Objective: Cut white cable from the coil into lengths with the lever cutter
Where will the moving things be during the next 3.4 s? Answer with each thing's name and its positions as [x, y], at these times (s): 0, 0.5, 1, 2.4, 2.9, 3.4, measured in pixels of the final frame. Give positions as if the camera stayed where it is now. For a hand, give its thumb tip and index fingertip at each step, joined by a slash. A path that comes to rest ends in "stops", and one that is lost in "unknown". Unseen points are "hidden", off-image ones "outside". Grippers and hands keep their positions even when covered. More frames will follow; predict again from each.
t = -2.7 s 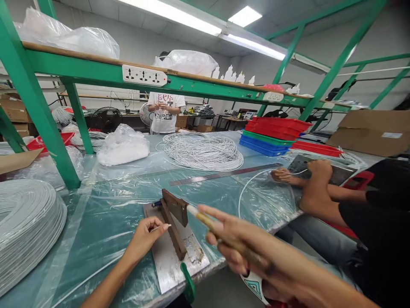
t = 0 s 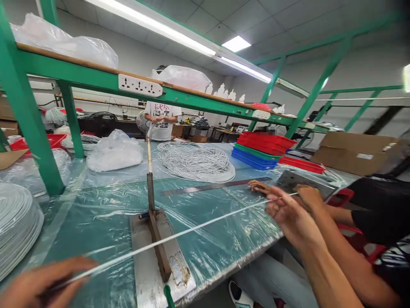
white cable: [151, 246] [145, 258] [135, 278] [110, 299] [104, 273] [143, 254]

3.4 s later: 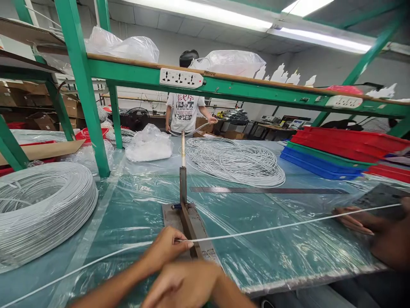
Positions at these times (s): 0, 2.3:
cutter lever with brass-colored handle: [183, 164] [219, 233]
white cable: [179, 241] [166, 222]
left hand: [191, 242]/[189, 252] [180, 219]/[176, 229]

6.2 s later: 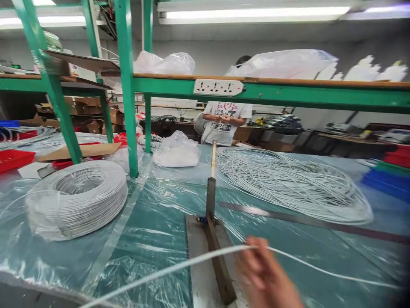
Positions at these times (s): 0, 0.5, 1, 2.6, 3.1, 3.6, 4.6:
cutter lever with brass-colored handle: [213, 175] [213, 175] [213, 175] [261, 277] [260, 259] [259, 239] [214, 175]
white cable: [247, 247] [154, 247] [207, 249] [206, 253] [206, 251] [197, 238] [175, 209]
right hand: [259, 241]/[247, 246] [147, 244]/[133, 256] [150, 282]/[152, 284] outside/[275, 304] unknown

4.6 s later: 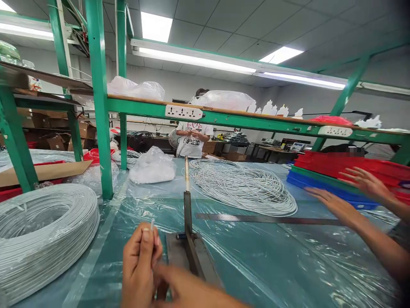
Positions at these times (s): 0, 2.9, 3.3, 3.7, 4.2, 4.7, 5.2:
cutter lever with brass-colored handle: [187, 188] [187, 188] [187, 188] [187, 188] [188, 188] [202, 194] [229, 276]
white cable: [152, 233] [202, 276] [144, 301] [192, 283] [190, 280] [191, 274] [190, 271]
right hand: outside/[137, 288] [207, 264]/[197, 273] [139, 277]/[131, 307] outside [186, 167]/[184, 174] [217, 166]/[202, 178] outside/[240, 283]

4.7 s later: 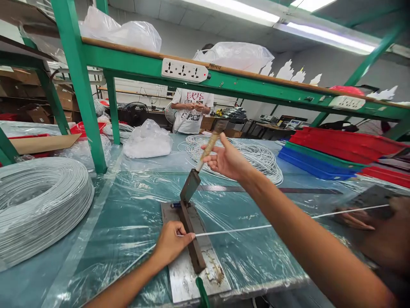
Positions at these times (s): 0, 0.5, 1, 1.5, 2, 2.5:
cutter lever with brass-colored handle: [200, 166] [223, 240] [225, 254] [226, 243] [194, 160] hidden
white cable: [184, 236] [184, 233] [184, 235] [175, 225] [183, 243] [168, 229]
left hand: [193, 232]/[184, 239] [190, 232]/[182, 238] [191, 232]/[182, 238] [187, 222]/[181, 231] [188, 241]/[184, 263] [172, 227]/[174, 248]
right hand: [220, 135]/[202, 149] [248, 273]/[232, 245] [229, 294]/[225, 282] [259, 272]/[232, 250] [213, 126]/[193, 138] unknown

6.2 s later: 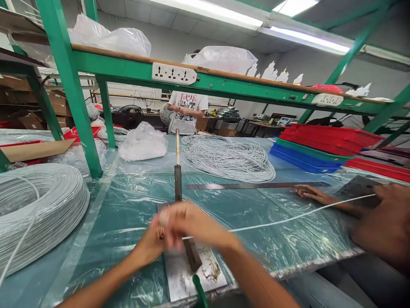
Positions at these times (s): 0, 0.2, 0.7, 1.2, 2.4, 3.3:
cutter lever with brass-colored handle: [178, 163] [178, 163] [182, 159] [212, 220] [216, 238] [180, 161]
white cable: [169, 239] [173, 237] [179, 237] [177, 232] [157, 219] [129, 220]
right hand: [159, 218]/[154, 225] [183, 141]/[180, 145] [191, 130]/[180, 142] [235, 232]/[236, 240] [247, 289]/[221, 246] [164, 163]/[165, 151]

